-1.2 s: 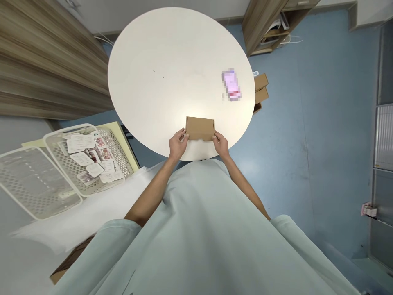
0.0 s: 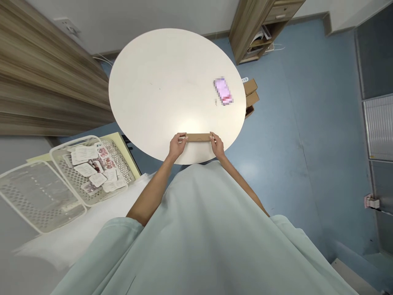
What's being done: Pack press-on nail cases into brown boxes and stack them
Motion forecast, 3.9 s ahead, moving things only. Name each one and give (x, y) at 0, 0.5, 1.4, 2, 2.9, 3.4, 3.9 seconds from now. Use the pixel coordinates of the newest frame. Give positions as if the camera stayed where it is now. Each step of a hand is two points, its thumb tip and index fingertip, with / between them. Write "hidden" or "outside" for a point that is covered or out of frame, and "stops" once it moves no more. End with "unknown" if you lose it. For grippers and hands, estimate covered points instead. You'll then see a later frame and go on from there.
small brown cardboard box: (198, 138) (199, 142) (240, 131) (264, 113) (261, 93) (251, 97) (253, 96)
left hand: (188, 137)/(186, 134) (189, 143)/(186, 140) (237, 139)/(230, 141) (256, 121)/(250, 119) (256, 103)/(254, 101) (251, 105)/(247, 104) (251, 104)/(246, 103)
right hand: (210, 135)/(208, 132) (210, 143)/(210, 138) (248, 131)/(248, 129) (274, 115)/(271, 116) (269, 92)/(269, 94) (259, 97)/(258, 97) (259, 99)/(258, 99)

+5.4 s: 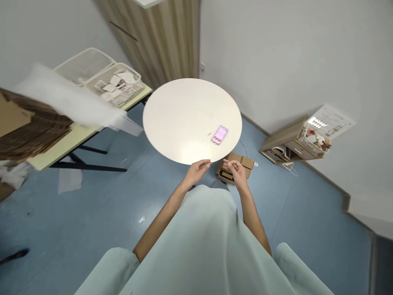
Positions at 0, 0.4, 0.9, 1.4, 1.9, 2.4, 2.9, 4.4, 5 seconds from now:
card of dark red press-on nails: hidden hidden hidden hidden hidden hidden (109, 80) (125, 86) (126, 87)
left hand: (210, 165)/(212, 162) (163, 155)/(169, 151) (93, 117)/(105, 119) (85, 97)/(95, 100) (109, 91)/(114, 87) (116, 90)/(119, 84) (106, 80)/(111, 81) (113, 82)/(137, 91) (119, 87)/(131, 88)
right hand: (227, 163)/(228, 166) (175, 153)/(180, 156) (114, 121)/(125, 125) (95, 95)/(109, 103) (84, 84)/(94, 94) (91, 90)/(100, 100) (109, 96)/(117, 104) (121, 86)/(131, 99) (121, 90)/(126, 99)

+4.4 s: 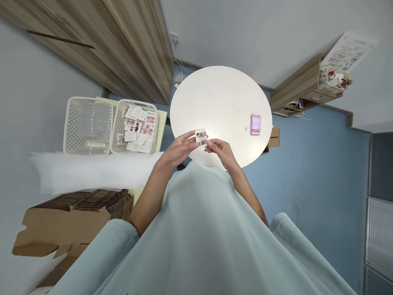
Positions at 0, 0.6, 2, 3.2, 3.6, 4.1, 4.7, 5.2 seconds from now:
card of dark red press-on nails: (201, 137) (198, 136) (198, 141) (203, 145) (204, 148) (205, 149) (209, 153) (210, 146)
left hand: (201, 143)/(204, 133) (198, 141)/(193, 131) (202, 145)/(197, 136) (198, 143)/(196, 141) (199, 149)/(198, 147) (202, 158)/(195, 155) (209, 160)/(213, 149) (211, 154)/(204, 142)
right hand: (208, 141)/(206, 144) (202, 143)/(204, 148) (199, 148)/(202, 152) (209, 149)/(209, 149) (212, 144)/(210, 146) (212, 146)/(212, 143) (213, 147)/(211, 144) (214, 146)/(214, 149)

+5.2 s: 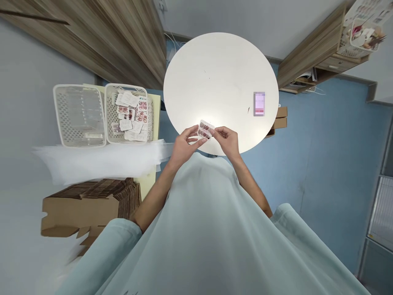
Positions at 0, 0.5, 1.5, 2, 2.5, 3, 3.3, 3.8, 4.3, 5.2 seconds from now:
card of dark red press-on nails: (206, 129) (209, 130) (202, 139) stops
clear hinged plastic case: hidden hidden hidden hidden hidden hidden hidden hidden (77, 133) (204, 126)
left hand: (207, 139)/(200, 126) (205, 132)/(200, 130) (197, 140)/(196, 138) (181, 139)/(181, 135) (124, 138)/(123, 132) (93, 132)/(86, 125) (87, 130)/(89, 126) (86, 134)/(88, 130) (83, 132)/(85, 131) (206, 121)/(201, 121)
right hand: (209, 129)/(211, 133) (213, 128)/(215, 130) (205, 137)/(205, 137) (198, 136)/(198, 136) (155, 130)/(159, 129) (131, 132)/(136, 131) (135, 132)/(141, 131) (142, 133)/(146, 131) (144, 133)/(145, 132) (204, 137)/(204, 115)

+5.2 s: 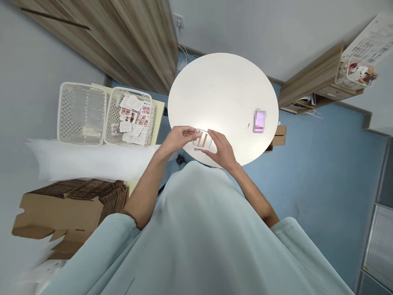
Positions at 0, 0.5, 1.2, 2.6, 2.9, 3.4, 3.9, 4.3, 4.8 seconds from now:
card of dark red press-on nails: (198, 147) (198, 147) (198, 147) (198, 147) (198, 147) (199, 147) (205, 147) (217, 143) (219, 154)
clear hinged plastic case: (203, 139) (225, 150) (218, 148) (209, 148) (192, 147) (176, 152) (186, 152) (205, 149) (216, 150)
left hand: (205, 136)/(200, 134) (224, 145)/(227, 144) (222, 152)/(216, 140) (205, 151)/(205, 136) (188, 148)/(186, 140) (172, 153)/(170, 145) (183, 152)/(180, 144) (203, 150)/(201, 143) (213, 149)/(212, 141)
right hand: (201, 149)/(204, 129) (224, 160)/(223, 139) (218, 156)/(216, 143) (212, 143)/(212, 146) (207, 137)/(207, 139) (201, 151)/(201, 145) (208, 146)/(208, 144) (220, 144)/(223, 141) (223, 155)/(223, 151)

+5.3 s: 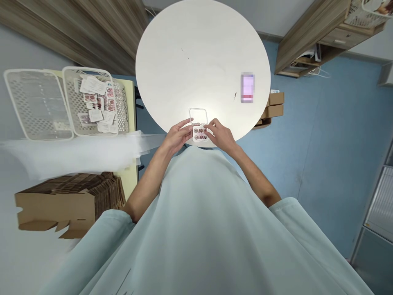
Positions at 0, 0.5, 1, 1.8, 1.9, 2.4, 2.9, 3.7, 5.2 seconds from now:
card of dark red press-on nails: (200, 133) (198, 133) (190, 132) (174, 122) (172, 121) (159, 113) (147, 112) (159, 119) (123, 127)
clear hinged plastic case: (199, 127) (197, 126) (189, 124) (175, 119) (174, 119) (156, 113) (144, 111) (157, 117) (123, 127)
left hand: (195, 126)/(194, 118) (191, 126)/(192, 117) (185, 124)/(186, 117) (175, 113)/(179, 104) (174, 112)/(178, 104) (163, 122)/(163, 115) (151, 119)/(152, 115) (160, 126)/(162, 122) (93, 167)/(93, 163)
right hand: (205, 131)/(202, 129) (206, 109)/(207, 113) (197, 102)/(198, 106) (184, 128)/(195, 124) (180, 128)/(192, 126) (166, 122)/(179, 123) (154, 119)/(167, 120) (172, 125)/(173, 123) (110, 155)/(112, 155)

